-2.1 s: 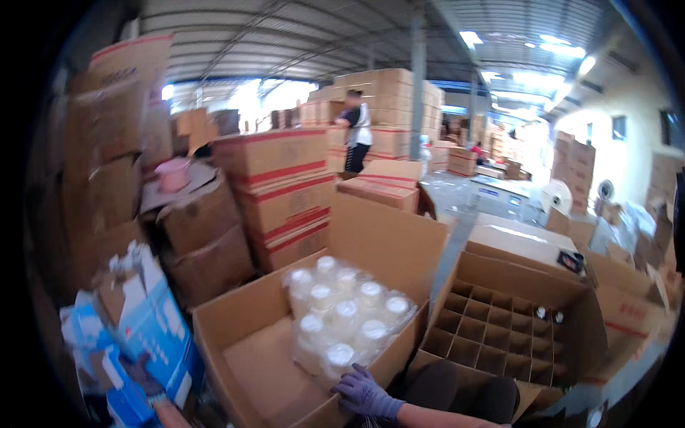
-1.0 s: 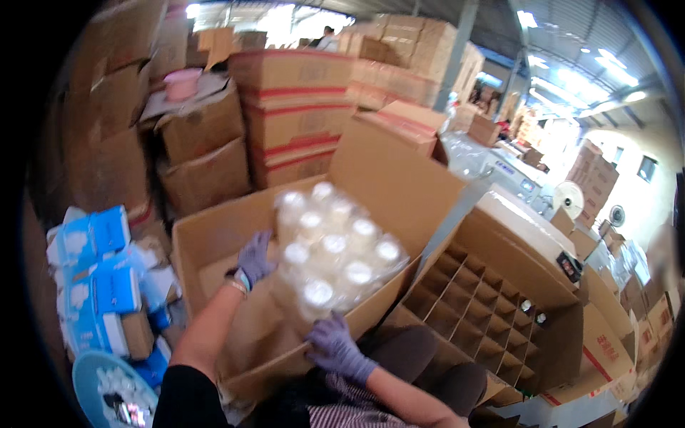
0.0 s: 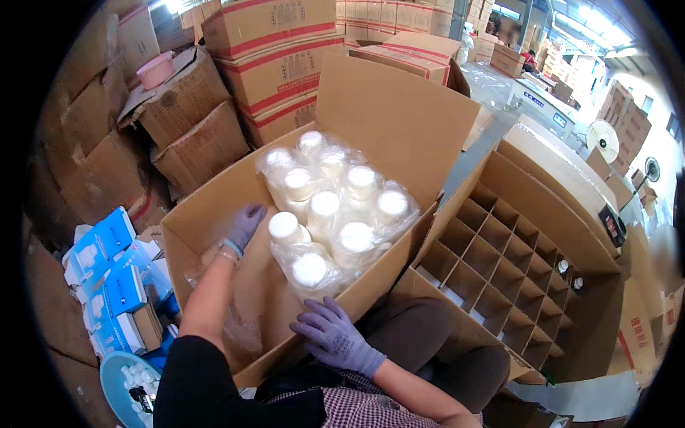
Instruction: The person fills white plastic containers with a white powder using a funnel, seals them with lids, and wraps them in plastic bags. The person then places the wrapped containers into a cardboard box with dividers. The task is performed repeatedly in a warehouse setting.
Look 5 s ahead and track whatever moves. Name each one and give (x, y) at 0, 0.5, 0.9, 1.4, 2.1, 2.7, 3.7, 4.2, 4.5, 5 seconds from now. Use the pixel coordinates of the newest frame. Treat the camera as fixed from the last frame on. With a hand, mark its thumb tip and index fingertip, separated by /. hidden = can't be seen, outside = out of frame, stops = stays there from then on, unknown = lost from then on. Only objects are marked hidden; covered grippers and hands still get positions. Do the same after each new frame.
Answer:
white thermos jug body with handle: (291, 246) (291, 248) (289, 239) (265, 193) (423, 327) (407, 292) (456, 340) (501, 347) (498, 354) (508, 349)
white cup-shaped thermos cap: (284, 227) (282, 231) (279, 228) (263, 169) (454, 389) (544, 321) stops
round white thermos base with black center: hidden hidden hidden hidden hidden hidden (416, 290) (468, 270) (460, 281) (457, 285)
left hand: (261, 215)/(257, 208) (278, 222)/(280, 220) (292, 246)/(272, 213) (282, 214)/(240, 147) (390, 321)/(382, 269) (358, 268)/(367, 258) (410, 319)/(420, 296) (467, 283)/(461, 281) (481, 292)/(473, 277) (553, 275)/(554, 259)
right hand: (310, 345)/(295, 325) (308, 342)/(297, 322) (303, 342)/(291, 320) (364, 349)/(405, 295) (434, 385)/(460, 365) (530, 320)/(550, 307) (482, 376)/(493, 357) (485, 396)/(517, 384) (487, 400)/(521, 386) (503, 409)/(524, 400)

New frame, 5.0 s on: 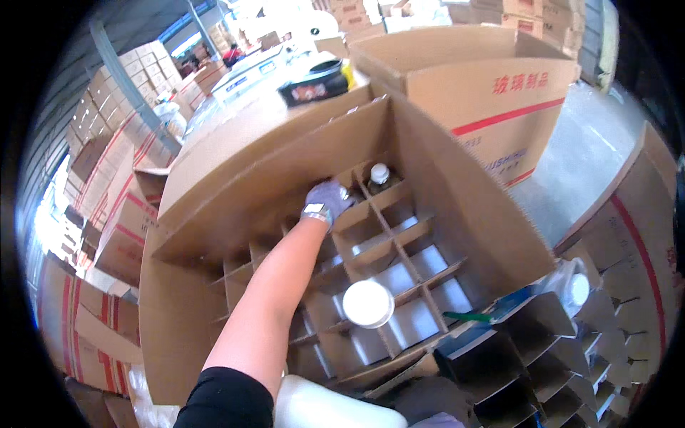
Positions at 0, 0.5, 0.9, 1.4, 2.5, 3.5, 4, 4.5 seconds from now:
white thermos jug body with handle: (337, 409) outside outside outside outside outside (224, 421) outside
white cup-shaped thermos cap: (368, 303) (368, 303) (368, 303) (368, 303) (368, 303) (368, 303) outside outside
silver glass thermos liner: (344, 197) outside outside outside hidden outside hidden hidden
left hand: (352, 202)/(335, 190) (207, 407)/(129, 341) outside outside outside outside outside unknown
right hand: outside (474, 423)/(451, 392) outside outside/(361, 425) unknown

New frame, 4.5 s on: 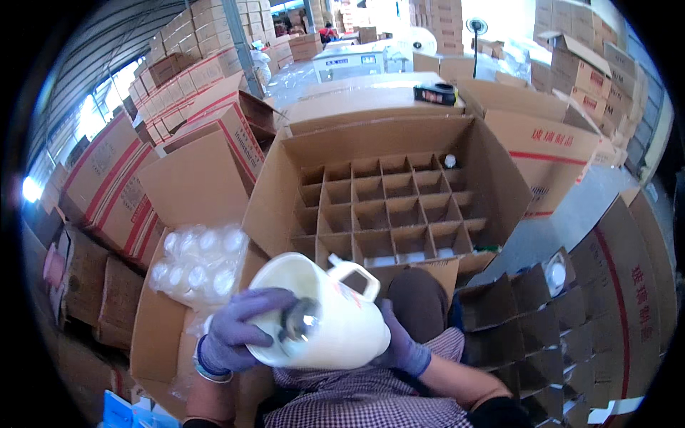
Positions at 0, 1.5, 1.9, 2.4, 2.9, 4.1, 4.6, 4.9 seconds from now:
white thermos jug body with handle: (321, 316) (357, 318) (356, 312) (356, 326) (356, 326) (356, 326) (356, 326) (347, 314)
white cup-shaped thermos cap: (380, 338) hidden hidden hidden hidden (355, 359) stops
round white thermos base with black center: (337, 261) (341, 266) (331, 228) (309, 302) (321, 288) (322, 262) (343, 269) (345, 265)
silver glass thermos liner: (299, 320) (356, 301) (356, 297) hidden hidden hidden (349, 294) hidden
left hand: (283, 355)/(264, 338) (337, 267)/(342, 261) (316, 234)/(317, 227) (267, 303)/(307, 267) (310, 305)/(337, 278) (335, 301)/(326, 261) (334, 299)/(341, 270) (328, 285)/(342, 274)
right hand: (373, 335)/(354, 302) (363, 321)/(363, 295) (386, 293)/(391, 265) (333, 319)/(323, 279) (341, 301)/(354, 255) (345, 262)/(354, 228) (382, 247)/(374, 235) (360, 282)/(352, 272)

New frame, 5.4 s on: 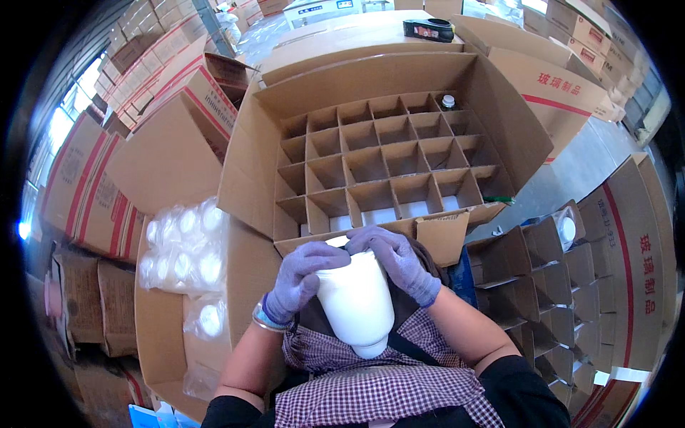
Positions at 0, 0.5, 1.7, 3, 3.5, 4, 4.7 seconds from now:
white thermos jug body with handle: (355, 300) (353, 285) (399, 296) (411, 298) (404, 275) (364, 277) (357, 282)
white cup-shaped thermos cap: (370, 347) (367, 347) hidden hidden (371, 332) (362, 344) (364, 348)
round white thermos base with black center: (346, 257) (348, 235) (419, 265) (441, 270) (425, 239) (356, 238) (353, 236)
clear plastic bag: (207, 319) (207, 319) (207, 319) (207, 319) (207, 319) (173, 222) (307, 176)
left hand: (327, 280)/(346, 260) (313, 242)/(308, 232) (374, 330)/(358, 292) (390, 331)/(375, 296) (211, 323)/(200, 322) (102, 192)/(123, 161) (273, 188)/(275, 176)
right hand: (367, 248)/(355, 248) (373, 251)/(354, 229) (387, 278)/(381, 257) (410, 295)/(392, 265) (396, 231)/(377, 214) (285, 335)/(259, 255) (343, 173)/(345, 145)

